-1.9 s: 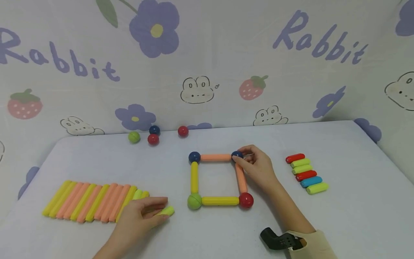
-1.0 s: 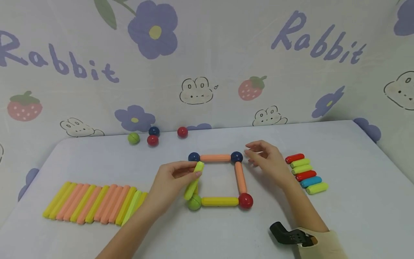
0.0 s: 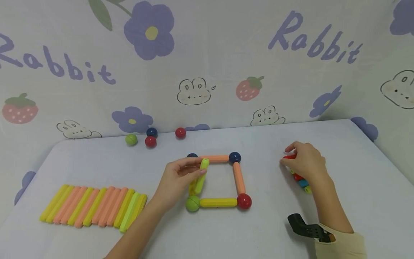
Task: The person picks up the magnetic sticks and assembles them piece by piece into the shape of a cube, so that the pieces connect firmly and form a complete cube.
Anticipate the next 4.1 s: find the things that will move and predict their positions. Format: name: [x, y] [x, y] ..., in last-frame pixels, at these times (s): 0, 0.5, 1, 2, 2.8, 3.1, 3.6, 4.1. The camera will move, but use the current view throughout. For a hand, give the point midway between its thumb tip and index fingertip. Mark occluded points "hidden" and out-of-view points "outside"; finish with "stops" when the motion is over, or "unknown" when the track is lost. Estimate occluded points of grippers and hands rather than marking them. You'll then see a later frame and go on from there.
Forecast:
long lime green magnetic stick: [201, 177] [202, 180] [205, 181] [207, 182] [210, 185] [211, 185] [207, 185] [207, 185]
short red magnetic stick: [290, 158] [272, 144] [233, 153] [224, 157] [227, 165] [228, 166] [225, 168] [223, 166]
left hand: [209, 162] [210, 166] [213, 168] [215, 170] [215, 175] [215, 176] [199, 165] [194, 165]
right hand: [281, 153] [261, 142] [230, 151] [223, 153] [232, 151] [232, 154] [230, 156] [231, 152]

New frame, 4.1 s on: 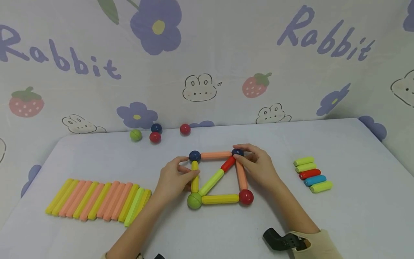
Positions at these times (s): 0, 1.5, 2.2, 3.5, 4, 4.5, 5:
long yellow magnetic stick: [142, 207] [153, 210] [173, 179] [191, 142] stops
left hand: [198, 162] [171, 198] [182, 162] [186, 126] [166, 132] [166, 138] [171, 138]

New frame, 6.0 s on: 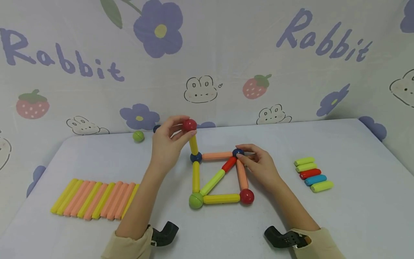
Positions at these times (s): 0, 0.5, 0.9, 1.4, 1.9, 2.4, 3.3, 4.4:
long lime green magnetic stick: [141, 203] [141, 203] [141, 203] [141, 203] [147, 210] [154, 212] [193, 186] [192, 187]
left hand: [197, 125] [190, 125] [173, 140] [150, 172] [164, 198] [172, 200] [199, 175] [151, 132]

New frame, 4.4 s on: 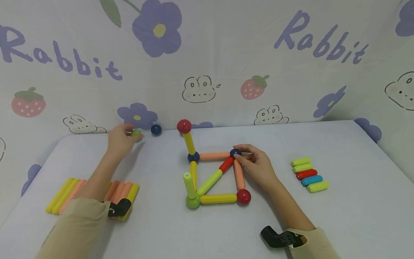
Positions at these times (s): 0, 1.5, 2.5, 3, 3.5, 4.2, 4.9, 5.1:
green magnetic ball: [136, 135] [159, 148] [186, 170] stops
long yellow magnetic stick: [131, 198] [131, 198] [131, 198] [131, 198] [131, 202] [144, 209] [153, 171] [159, 156]
left hand: [149, 131] [169, 145] [188, 164] [151, 174] [150, 186] [159, 193] [160, 157] [161, 145]

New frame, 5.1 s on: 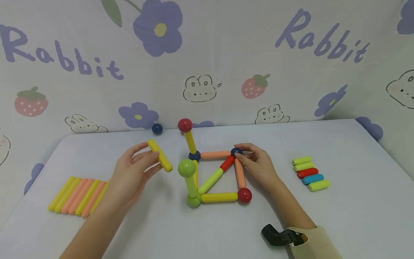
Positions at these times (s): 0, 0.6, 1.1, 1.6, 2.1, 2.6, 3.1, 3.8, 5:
long yellow magnetic stick: [160, 155] [178, 151] [182, 144] stops
long salmon pink magnetic stick: [127, 190] [127, 190] [127, 190] [127, 190] [127, 190] [125, 199] [136, 202] [157, 211] [227, 206]
short lime green magnetic stick: [302, 160] [302, 160] [302, 160] [302, 160] [302, 160] [302, 160] [299, 160] [296, 149] [271, 153]
left hand: [162, 145] [180, 142] [186, 137] [173, 143] [143, 163] [138, 177] [153, 190] [174, 198] [237, 186]
right hand: [237, 149] [237, 149] [237, 149] [240, 147] [267, 143] [288, 152] [288, 154] [281, 146] [260, 147]

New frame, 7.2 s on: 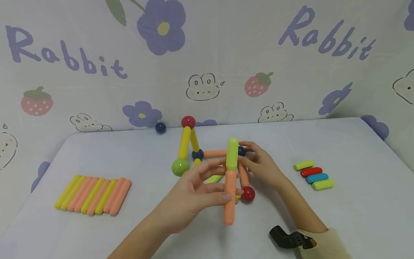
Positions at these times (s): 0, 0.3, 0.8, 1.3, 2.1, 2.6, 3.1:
long salmon pink magnetic stick: [230, 197] [207, 182] [153, 150] [161, 154] [190, 172] [193, 172] [194, 172]
short lime green magnetic stick: [232, 154] [205, 138] [135, 113] [145, 126] [179, 142] [182, 139] [190, 142]
left hand: [234, 171] [212, 152] [157, 122] [163, 132] [191, 150] [198, 148] [201, 147]

